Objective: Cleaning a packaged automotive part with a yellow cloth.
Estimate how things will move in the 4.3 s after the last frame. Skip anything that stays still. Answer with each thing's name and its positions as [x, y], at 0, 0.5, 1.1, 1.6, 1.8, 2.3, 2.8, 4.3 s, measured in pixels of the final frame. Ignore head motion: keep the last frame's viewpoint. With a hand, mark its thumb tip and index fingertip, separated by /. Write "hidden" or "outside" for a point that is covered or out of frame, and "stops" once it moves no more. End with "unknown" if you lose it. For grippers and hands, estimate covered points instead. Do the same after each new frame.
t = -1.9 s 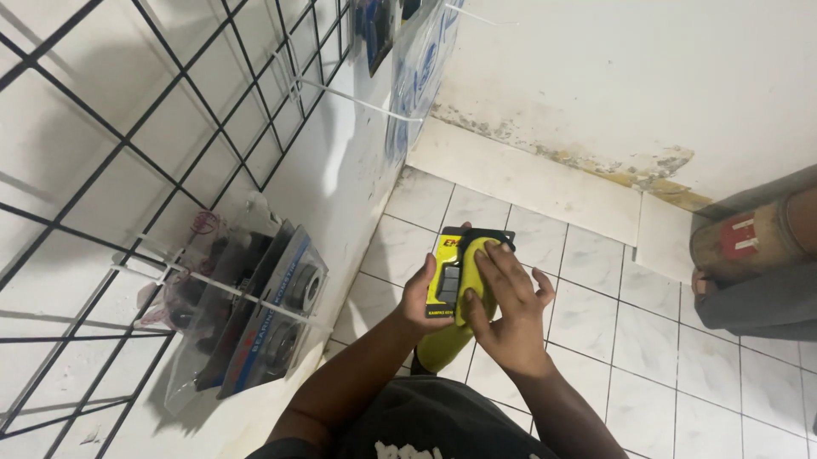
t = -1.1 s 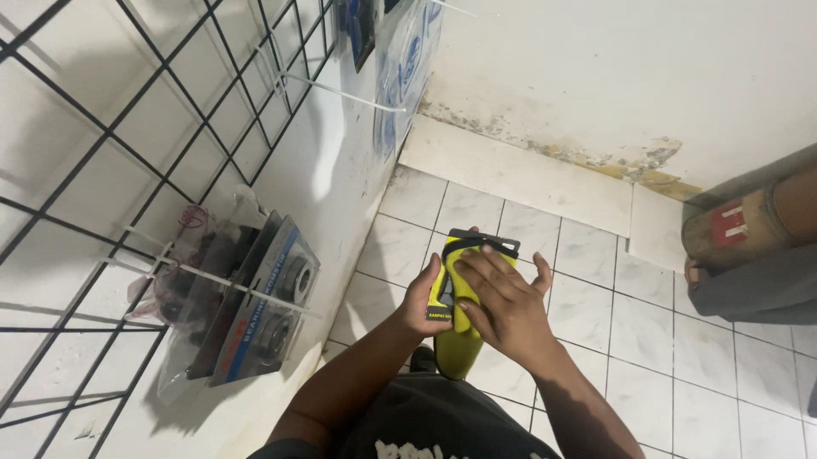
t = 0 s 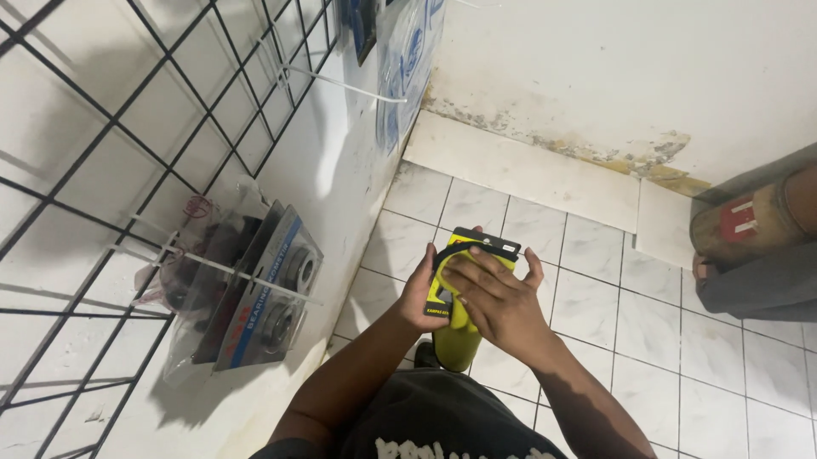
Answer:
yellow and black brake pad package: [468, 277] [471, 277] [472, 280] [470, 276] [459, 271] [454, 268] [465, 278] [471, 278]
left hand: [426, 238]/[475, 253] [423, 243]/[473, 258] [437, 249]/[467, 258] [429, 237]/[476, 245] [425, 242]/[467, 241] [425, 259]/[463, 236] [437, 252]/[476, 252] [438, 248]/[481, 256]
right hand: [460, 296]/[445, 276] [461, 299]/[452, 273] [456, 304]/[451, 269] [456, 303]/[452, 268] [462, 308]/[455, 274] [466, 308]/[460, 276] [458, 311]/[452, 277] [459, 307]/[461, 269]

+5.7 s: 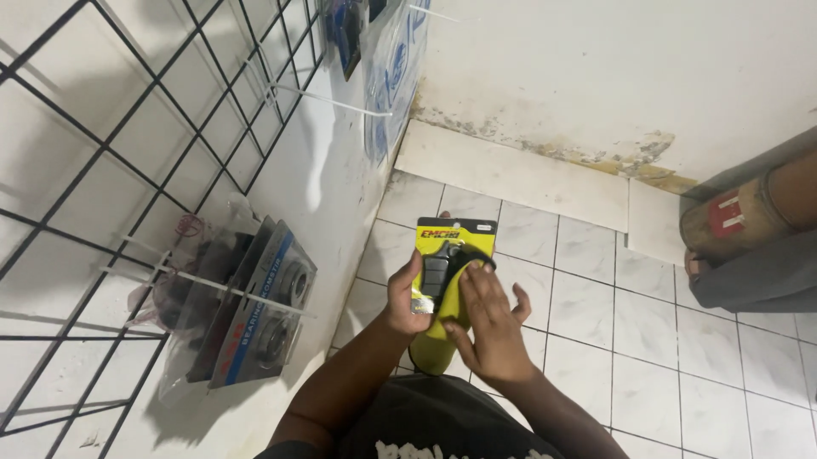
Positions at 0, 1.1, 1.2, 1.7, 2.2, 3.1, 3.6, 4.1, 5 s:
yellow and black brake pad package: [453, 265] [452, 257] [446, 252] [448, 247] [457, 250] [441, 248] [450, 258] stops
yellow cloth with black trim: [449, 312] [450, 304] [444, 309] [443, 310] [450, 306] [435, 309] [436, 332] [440, 320] [449, 321]
left hand: [416, 254]/[448, 244] [415, 246]/[449, 240] [411, 242]/[444, 233] [410, 227]/[451, 227] [416, 221]/[473, 242] [397, 226]/[455, 213] [413, 249]/[458, 218] [408, 246]/[451, 212] [404, 226]/[460, 215]
right hand: [446, 324]/[463, 276] [472, 310]/[461, 269] [462, 317]/[455, 276] [444, 310]/[451, 274] [470, 309]/[445, 311] [448, 316]/[434, 300] [450, 329]/[435, 305] [448, 325]/[437, 300] [473, 310]/[456, 306]

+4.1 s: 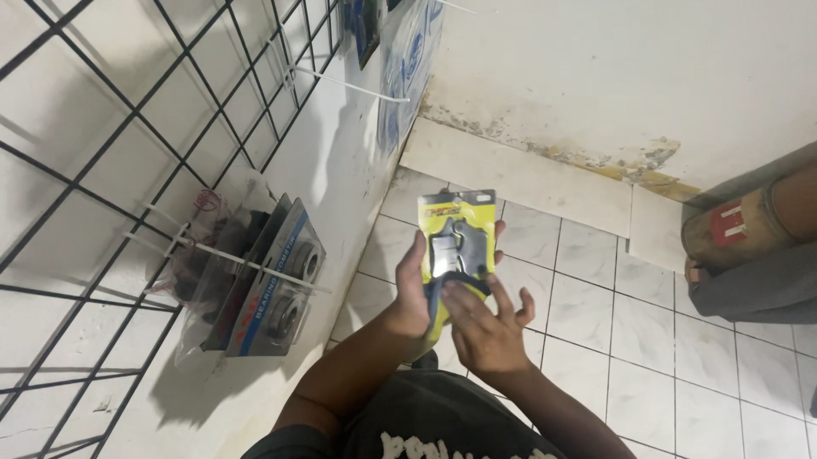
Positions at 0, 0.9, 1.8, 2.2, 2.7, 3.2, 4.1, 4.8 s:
yellow cloth with black trim: [448, 310] [458, 310] [453, 305] [455, 303] [453, 306] [455, 305] [458, 312] [458, 295]
left hand: [421, 233]/[465, 202] [418, 213]/[474, 204] [400, 221]/[447, 196] [400, 222]/[449, 196] [399, 223]/[449, 195] [403, 222]/[451, 198] [423, 244]/[464, 227] [431, 236]/[468, 238]
right hand: [455, 315]/[446, 289] [481, 301]/[465, 296] [477, 293]/[462, 274] [488, 292]/[465, 277] [487, 294]/[463, 278] [488, 295]/[464, 278] [469, 323]/[479, 279] [451, 297]/[460, 256]

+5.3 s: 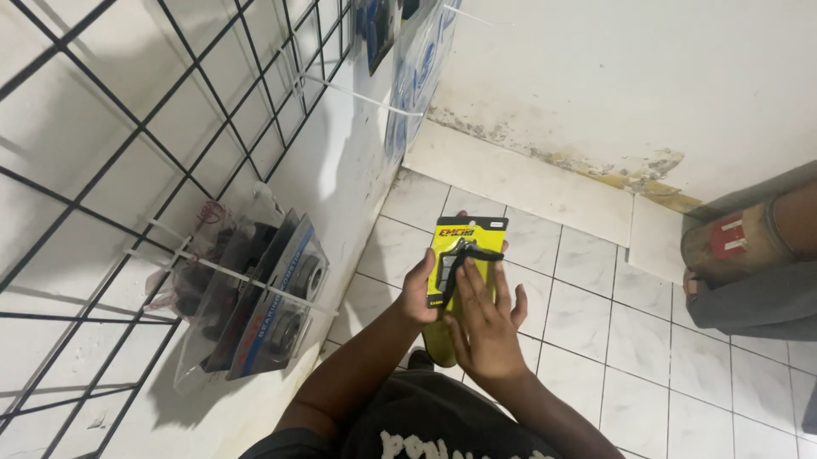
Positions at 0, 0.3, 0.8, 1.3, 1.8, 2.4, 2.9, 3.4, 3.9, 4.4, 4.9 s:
yellow and black brake pad package: [465, 263] [461, 259] [477, 269] [456, 259] [471, 267] [490, 266] [477, 275] [469, 266] [466, 267] [471, 264] [476, 258]
yellow cloth with black trim: [457, 306] [456, 305] [459, 298] [444, 298] [462, 308] [473, 315] [467, 316] [465, 312] [462, 308] [470, 307] [470, 300]
left hand: [432, 250]/[464, 223] [416, 234]/[463, 233] [433, 252]/[466, 237] [418, 238]/[460, 254] [461, 293]/[460, 275] [473, 294]/[469, 258] [457, 293]/[444, 244] [453, 291]/[439, 242] [452, 291]/[437, 243] [461, 300]/[440, 234] [458, 284]/[448, 236]
right hand: [446, 319]/[460, 273] [443, 320]/[451, 276] [432, 303]/[428, 260] [431, 308]/[422, 282] [491, 282]/[495, 253] [508, 281]/[504, 264] [491, 298]/[484, 278] [477, 299]/[484, 255] [472, 298]/[480, 254] [469, 291]/[489, 255] [470, 291]/[491, 252]

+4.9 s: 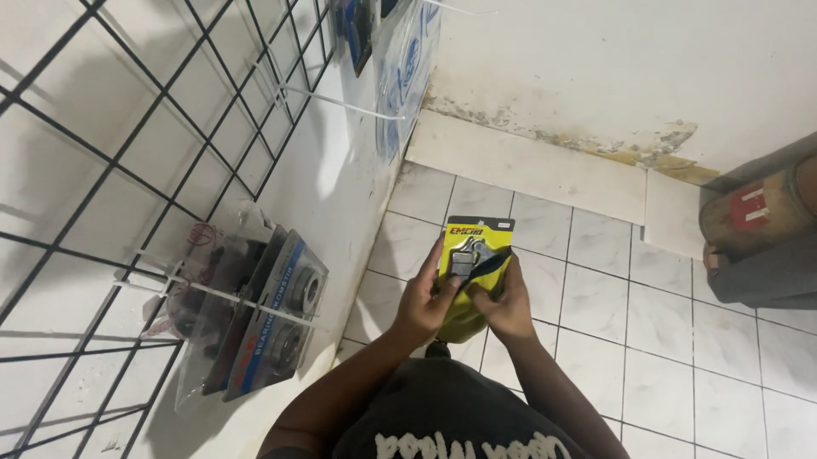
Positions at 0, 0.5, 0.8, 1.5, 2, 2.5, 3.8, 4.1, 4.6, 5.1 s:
yellow and black brake pad package: [474, 256] [475, 244] [479, 241] [478, 233] [484, 238] [484, 240] [479, 244] [478, 238] [479, 244] [476, 248]
yellow cloth with black trim: [471, 298] [473, 284] [474, 284] [471, 274] [475, 274] [476, 277] [475, 282] stops
left hand: [456, 284]/[443, 236] [456, 275]/[440, 223] [461, 268]/[448, 220] [455, 253]/[439, 207] [459, 259]/[454, 218] [459, 267]/[452, 224] [458, 273]/[447, 228] [452, 268]/[443, 223] [453, 272]/[445, 228] [454, 274]/[446, 230]
right hand: [471, 290]/[490, 249] [476, 269]/[485, 244] [474, 266]/[489, 235] [465, 258]/[486, 232] [483, 244]/[494, 228] [484, 247]/[496, 227] [478, 252]/[494, 229] [468, 258]/[492, 223] [473, 264]/[495, 227] [465, 274]/[505, 218]

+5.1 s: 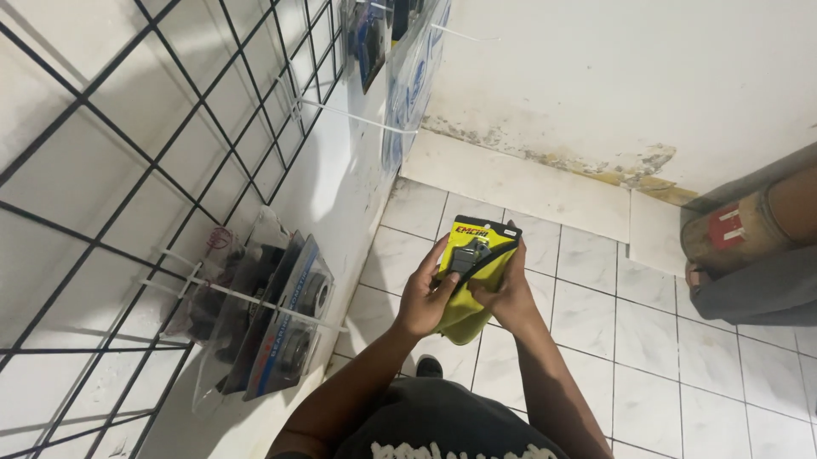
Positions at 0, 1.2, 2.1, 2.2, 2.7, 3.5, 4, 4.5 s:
left hand: [454, 278]/[446, 235] [457, 279]/[449, 235] [461, 288]/[460, 251] [460, 286]/[459, 249] [459, 286]/[457, 250] [451, 276]/[439, 230] [454, 271]/[446, 228] [455, 274]/[447, 231]
right hand: [466, 278]/[504, 223] [475, 281]/[511, 230] [485, 269]/[496, 249] [483, 269]/[495, 248] [483, 267]/[495, 244] [469, 276]/[487, 246] [467, 278]/[485, 250] [467, 276]/[484, 253]

